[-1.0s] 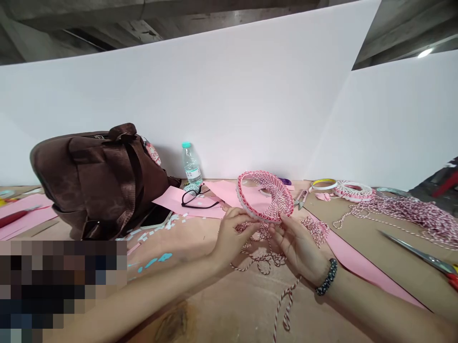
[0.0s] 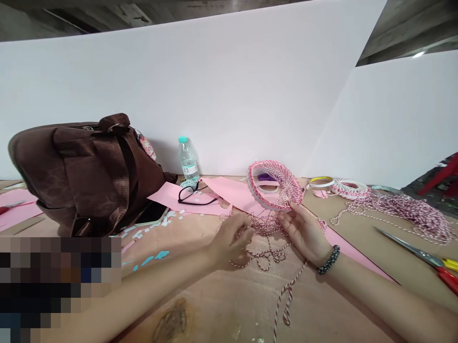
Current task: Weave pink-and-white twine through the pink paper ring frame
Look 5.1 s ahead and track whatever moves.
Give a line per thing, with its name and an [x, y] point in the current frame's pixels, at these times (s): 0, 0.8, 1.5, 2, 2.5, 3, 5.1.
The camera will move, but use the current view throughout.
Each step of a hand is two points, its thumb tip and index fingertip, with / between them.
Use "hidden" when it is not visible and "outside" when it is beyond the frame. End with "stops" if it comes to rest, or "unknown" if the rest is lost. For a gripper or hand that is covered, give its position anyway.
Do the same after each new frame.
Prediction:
pink woven paper ring frame: [274, 186] [308, 169] [268, 191] [287, 184] [277, 186] [291, 179] [285, 179]
loose pink-and-white twine: [268, 236] [281, 233] [264, 241] [275, 234] [267, 237] [264, 235] [269, 234]
left hand: [255, 227]/[248, 233] [257, 233]/[255, 235] [257, 224]/[251, 222] [266, 274]/[262, 272] [260, 228]/[263, 230] [248, 218]/[247, 227] [258, 238]/[254, 239]
right hand: [290, 204]/[293, 206] [318, 186]/[323, 192] [284, 209]/[286, 214] [299, 199]/[303, 201] [291, 204]/[294, 206] [302, 196]/[308, 200] [299, 196]/[305, 199]

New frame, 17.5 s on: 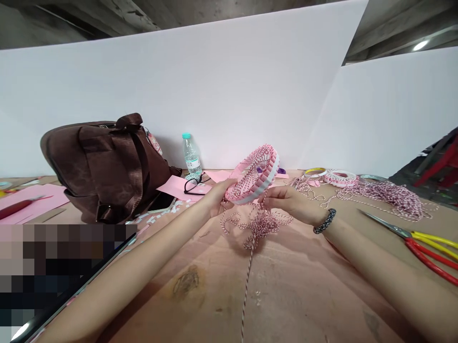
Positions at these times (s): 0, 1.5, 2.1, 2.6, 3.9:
pink woven paper ring frame: [253, 174] [233, 168] [226, 173] [235, 174] [227, 176]
loose pink-and-white twine: [260, 225] [252, 227] [260, 224] [250, 230] [262, 221]
left hand: [241, 181]/[238, 185] [231, 178]/[223, 183] [225, 183]/[221, 184] [230, 184]/[227, 189] [223, 182]/[229, 183]
right hand: [263, 201]/[259, 204] [263, 243]/[256, 249] [290, 254]/[288, 253] [240, 206]/[245, 207] [314, 241]/[323, 257]

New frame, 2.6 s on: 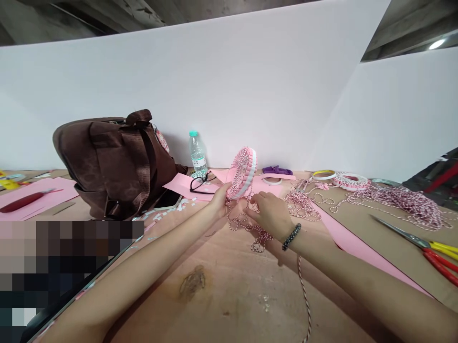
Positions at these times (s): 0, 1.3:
pink woven paper ring frame: [243, 173] [234, 175]
loose pink-and-white twine: [258, 232] [271, 223]
right hand: [248, 206]/[252, 208] [326, 247]/[336, 264]

